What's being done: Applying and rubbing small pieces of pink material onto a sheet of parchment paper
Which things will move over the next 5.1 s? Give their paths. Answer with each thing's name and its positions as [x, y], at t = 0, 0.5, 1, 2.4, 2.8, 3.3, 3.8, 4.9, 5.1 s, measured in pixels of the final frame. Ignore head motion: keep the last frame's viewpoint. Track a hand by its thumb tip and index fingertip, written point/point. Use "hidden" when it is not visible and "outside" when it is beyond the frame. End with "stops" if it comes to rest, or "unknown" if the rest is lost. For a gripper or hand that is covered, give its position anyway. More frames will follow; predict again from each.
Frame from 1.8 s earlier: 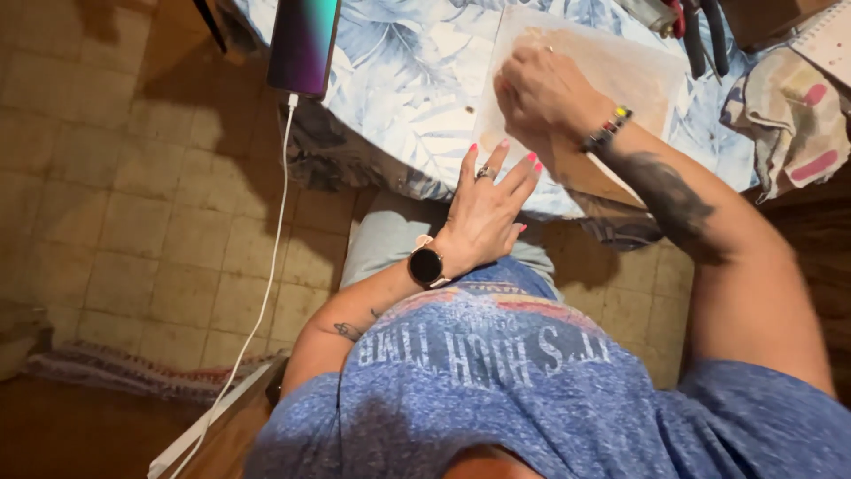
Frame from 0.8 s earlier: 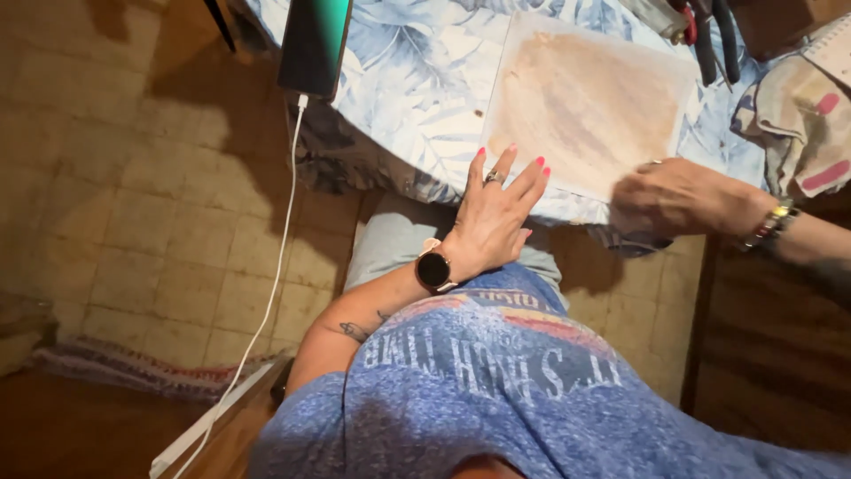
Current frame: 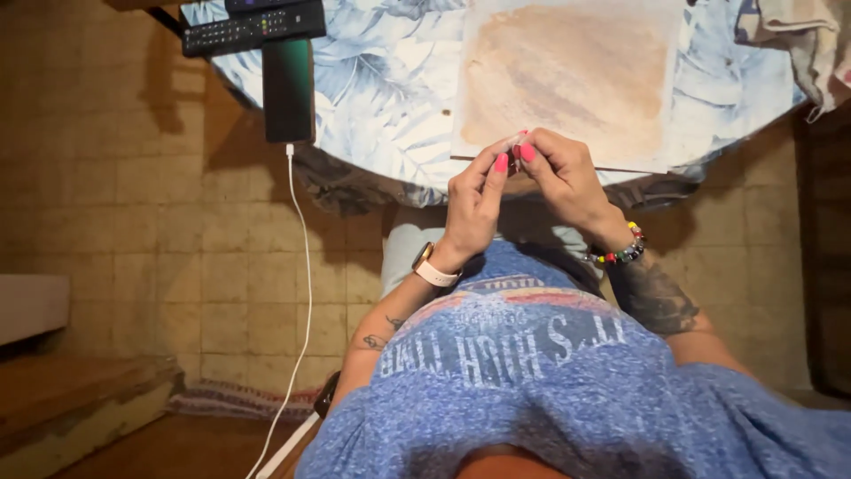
small red mosaic piece: [515, 154] [514, 155] [498, 165] hidden hidden hidden hidden [483, 160] [486, 157]
left hand: [499, 157]/[518, 137] [506, 165]/[514, 136] [488, 146]/[513, 160] [535, 202]/[525, 169] [526, 221]/[530, 174] [522, 223]/[526, 177] [520, 228]/[526, 176] [468, 151]/[481, 170] [471, 152]/[484, 157]
right hand: [520, 146]/[523, 168] [519, 152]/[524, 180] [504, 159]/[507, 189] [515, 116]/[533, 121] [471, 91]/[487, 92] [515, 140]/[522, 130] [560, 148]/[566, 136] [490, 159]/[491, 179] [494, 149]/[494, 175]

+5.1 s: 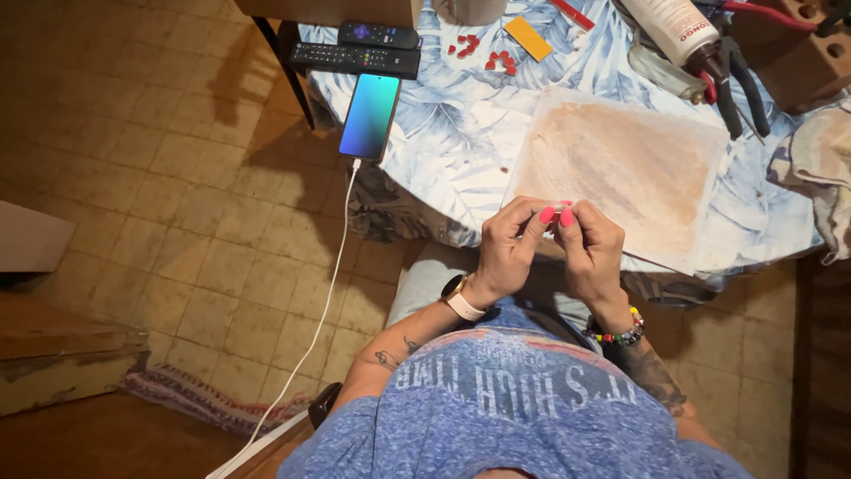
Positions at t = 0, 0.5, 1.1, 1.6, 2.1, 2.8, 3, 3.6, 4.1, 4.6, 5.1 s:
small red mosaic piece: [557, 216] [562, 219] [544, 185] [533, 179] [535, 184] [542, 191] [544, 189] [546, 194] [547, 196] hidden hidden
left hand: [551, 207]/[558, 215] [565, 230]/[569, 205] [548, 191]/[552, 179] [538, 188]/[539, 169] [538, 191]/[541, 168] [542, 201]/[553, 171] [547, 200]/[553, 174] [546, 203]/[554, 179] [546, 208]/[556, 183] [558, 274]/[561, 234] [547, 279]/[555, 232]
right hand: [564, 211]/[555, 234] [568, 203]/[561, 232] [557, 174]/[550, 208] [544, 185]/[533, 201] [547, 181]/[535, 205] [546, 188]/[539, 203] [547, 183]/[541, 200] [549, 190]/[543, 208] [549, 192]/[543, 208] [549, 174]/[559, 173] [569, 232]/[579, 228]

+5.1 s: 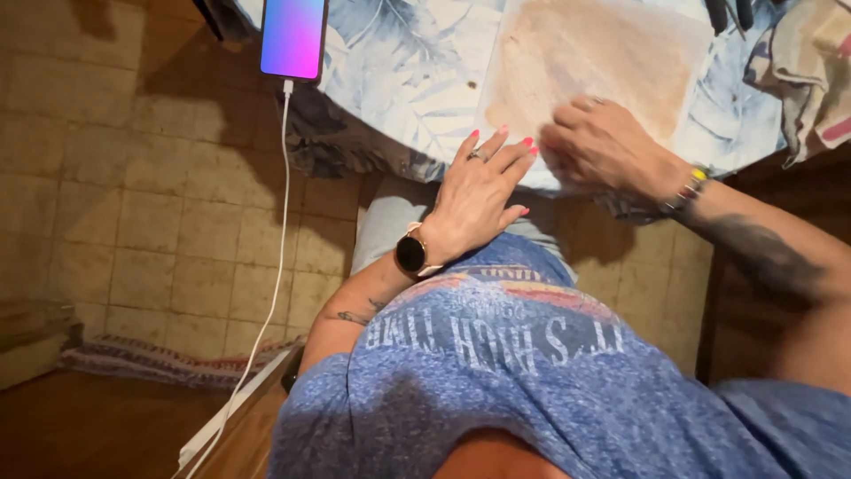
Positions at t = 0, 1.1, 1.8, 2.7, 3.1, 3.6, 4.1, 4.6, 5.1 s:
small red mosaic piece: hidden hidden [513, 116] [510, 118] [514, 124] [456, 16] outside outside outside
left hand: [524, 210]/[532, 155] [546, 141]/[547, 87] [521, 128]/[539, 92] [507, 141]/[523, 78] [520, 145]/[529, 95] [464, 75]/[468, 40] [447, 33]/[454, 22] [442, 26]/[451, 14] [449, 40]/[457, 26]
right hand: [546, 154]/[557, 148] [556, 124]/[552, 128] [531, 114]/[517, 143] [516, 114]/[507, 134] [523, 120]/[508, 131] [492, 23]/[497, 28] outside outside outside

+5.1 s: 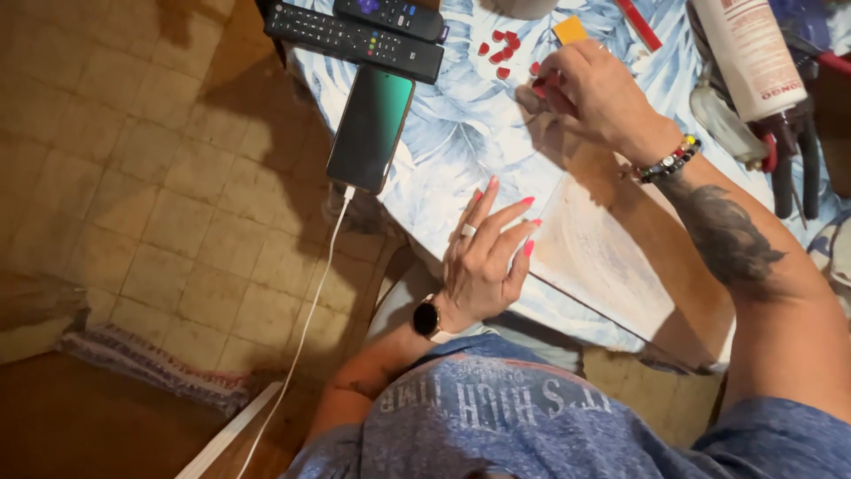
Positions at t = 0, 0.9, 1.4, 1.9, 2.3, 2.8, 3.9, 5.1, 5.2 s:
small red mosaic piece: [539, 88] [585, 266] [586, 268] [592, 279] [591, 283] hidden hidden [612, 293] [611, 298]
left hand: [525, 244]/[534, 224] [608, 316]/[614, 293] [602, 309]/[606, 290] [600, 326]/[617, 309] [601, 326]/[615, 311] [578, 382]/[597, 330] [565, 376]/[594, 334] [626, 354]/[642, 336] [627, 355]/[644, 338]
right hand: [551, 87]/[549, 74] [607, 289]/[631, 262] [621, 290]/[603, 287] [618, 304]/[602, 308] [608, 312]/[598, 323] [631, 330]/[632, 313] [583, 266]/[586, 258] [635, 317]/[624, 332] [629, 324]/[625, 331]

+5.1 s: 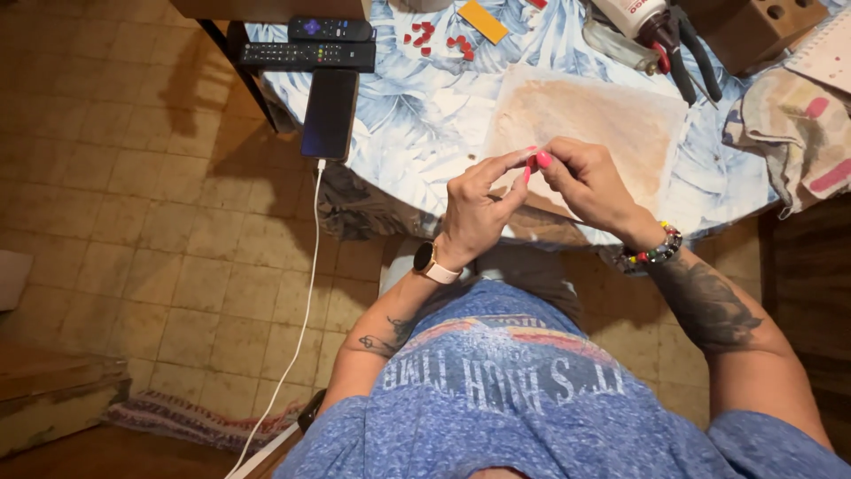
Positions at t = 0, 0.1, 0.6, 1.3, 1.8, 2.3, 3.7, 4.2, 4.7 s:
left hand: [531, 176]/[535, 153] [536, 181]/[540, 157] [531, 252]/[536, 210] [523, 254]/[531, 216] [522, 254]/[535, 209] [521, 256]/[534, 212] [487, 197]/[476, 190] [564, 194]/[574, 187] [563, 185]/[556, 187]
right hand: [538, 154]/[540, 176] [537, 164]/[542, 178] [538, 188]/[542, 180] [518, 185]/[528, 181] [584, 227]/[582, 212] [578, 216]/[571, 204] [608, 197]/[597, 209] [576, 203]/[573, 215] [569, 201]/[562, 213]

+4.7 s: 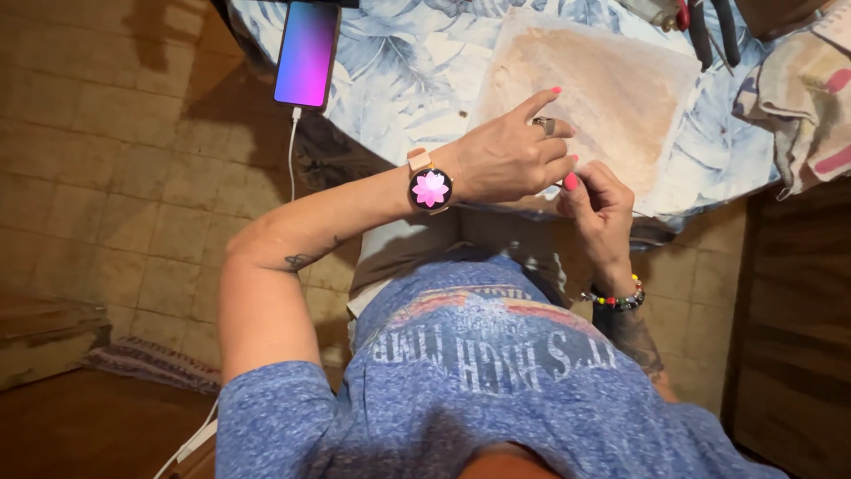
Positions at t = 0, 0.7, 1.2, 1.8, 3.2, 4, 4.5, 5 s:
small red mosaic piece: hidden [558, 176] [550, 176] hidden hidden hidden [544, 166] hidden
left hand: [562, 159]/[555, 161] [560, 186]/[570, 171] [549, 188]/[559, 170] [519, 233]/[528, 181] [515, 232]/[527, 177] [534, 184]/[538, 144] [538, 180]/[549, 155] [528, 227]/[535, 183]
right hand: [567, 177]/[558, 189] [567, 170]/[554, 186] [558, 173]/[544, 191] [521, 140]/[533, 141] [538, 160]/[547, 157] [566, 164]/[567, 177] [545, 165]/[550, 190] [563, 174]/[569, 166]

